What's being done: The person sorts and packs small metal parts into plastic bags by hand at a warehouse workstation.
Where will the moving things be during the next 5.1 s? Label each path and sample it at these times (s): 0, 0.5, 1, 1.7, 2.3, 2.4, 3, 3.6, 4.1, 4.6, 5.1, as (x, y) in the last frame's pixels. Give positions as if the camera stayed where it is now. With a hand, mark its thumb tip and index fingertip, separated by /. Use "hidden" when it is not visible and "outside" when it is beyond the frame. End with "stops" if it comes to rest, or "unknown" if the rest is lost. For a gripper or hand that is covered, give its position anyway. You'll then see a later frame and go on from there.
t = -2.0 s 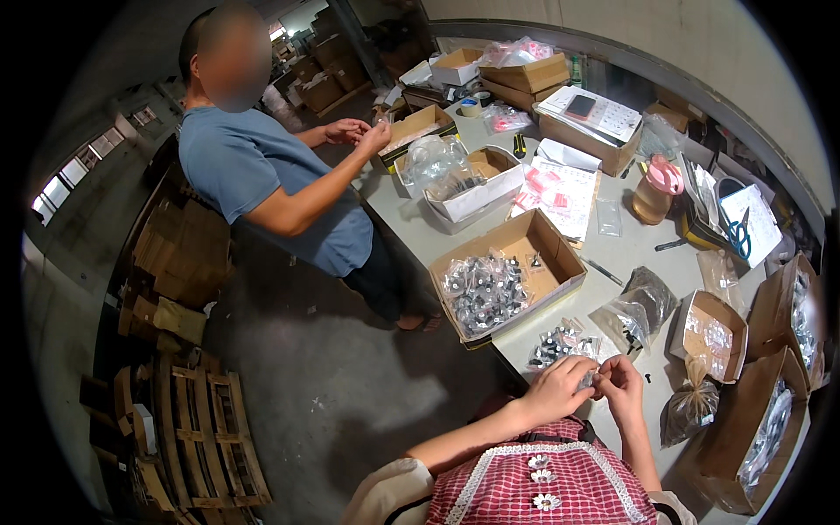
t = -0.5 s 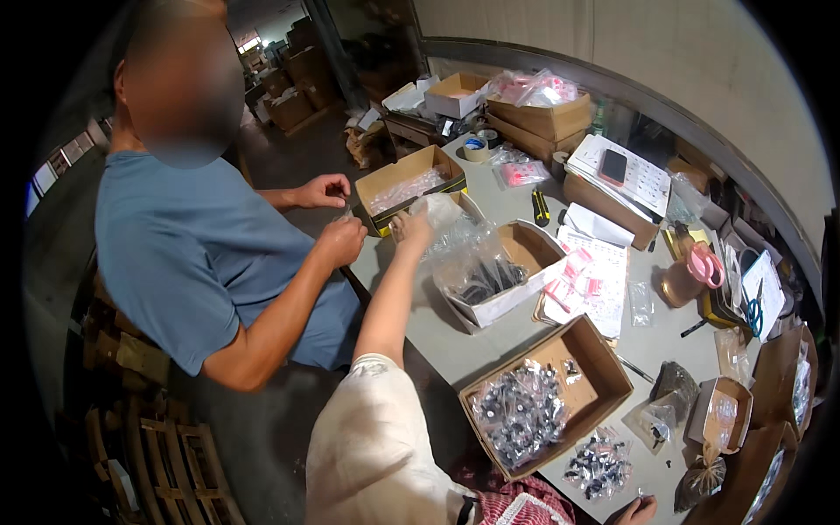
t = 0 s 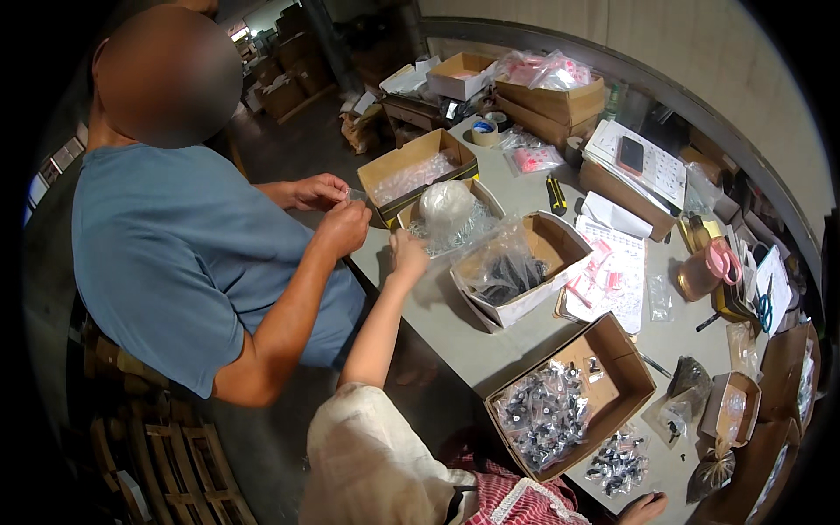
bag of white plastic parts: (446, 205) (446, 205) (446, 205) (463, 196) (451, 183) (456, 184) (450, 194) hidden hidden hidden hidden
left hand: (418, 251)/(425, 240) (416, 267)/(433, 261) (449, 240)/(459, 229) (472, 198)/(459, 179) (474, 189)/(461, 170) (470, 190)/(460, 173) (442, 172)/(451, 172) (638, 444)/(657, 422) (619, 491)/(622, 474) (618, 475)/(618, 458) (624, 471)/(628, 453)
right hand: (652, 494)/(658, 496) (654, 495)/(658, 496) (654, 498)/(661, 496) (652, 496)/(657, 499) (651, 503)/(659, 503) (651, 503)/(660, 502) (647, 501)/(656, 499) (654, 473)/(661, 461) (658, 476)/(663, 464) (670, 443)/(680, 440) (663, 451)/(669, 448)

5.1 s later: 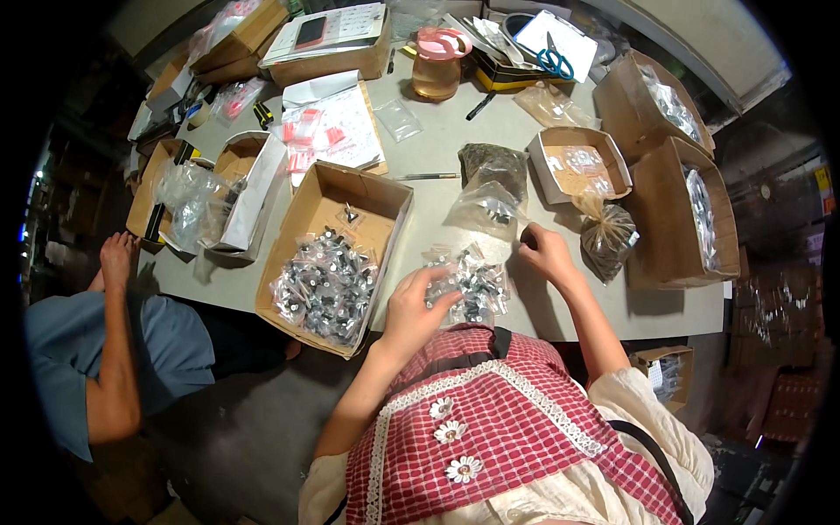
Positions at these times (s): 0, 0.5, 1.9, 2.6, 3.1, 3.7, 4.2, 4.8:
small zip bag with metal part: (444, 285) (472, 276) (471, 263) (469, 266) (470, 271) (463, 262) (463, 258) (455, 253)
left hand: (457, 296)/(445, 275) (474, 290)/(472, 262) (471, 270)/(462, 246) (460, 262)/(456, 257) (462, 266)/(458, 263) (459, 261)/(462, 253) (452, 261)/(455, 246) (454, 263)/(452, 242)
right hand: (519, 249)/(525, 242) (493, 280)/(487, 262) (492, 271)/(487, 254) (478, 262)/(476, 249) (485, 275)/(487, 270) (564, 174)/(566, 176) (561, 164)/(562, 163) (571, 167)/(571, 167)

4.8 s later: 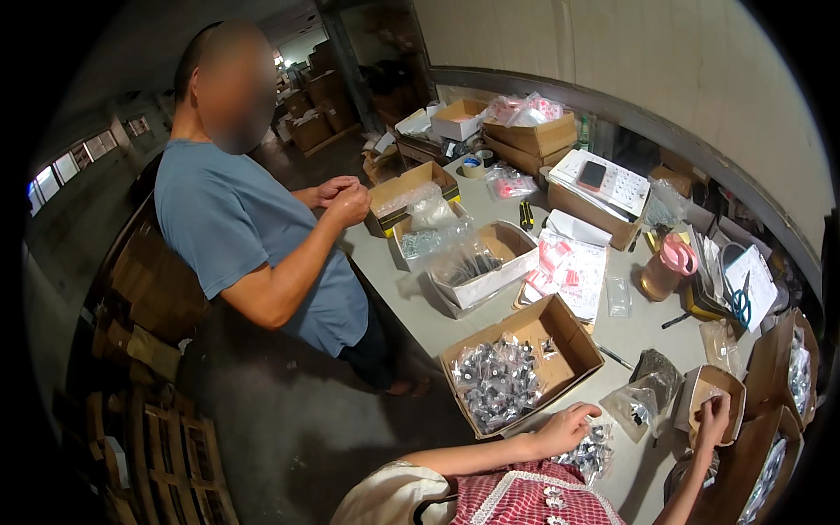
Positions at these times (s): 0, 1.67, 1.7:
small zip bag with metal part: (593, 421) (597, 438) (596, 438)
right hand: (705, 402)/(705, 402) (600, 448)/(610, 431) (599, 448)/(609, 431)

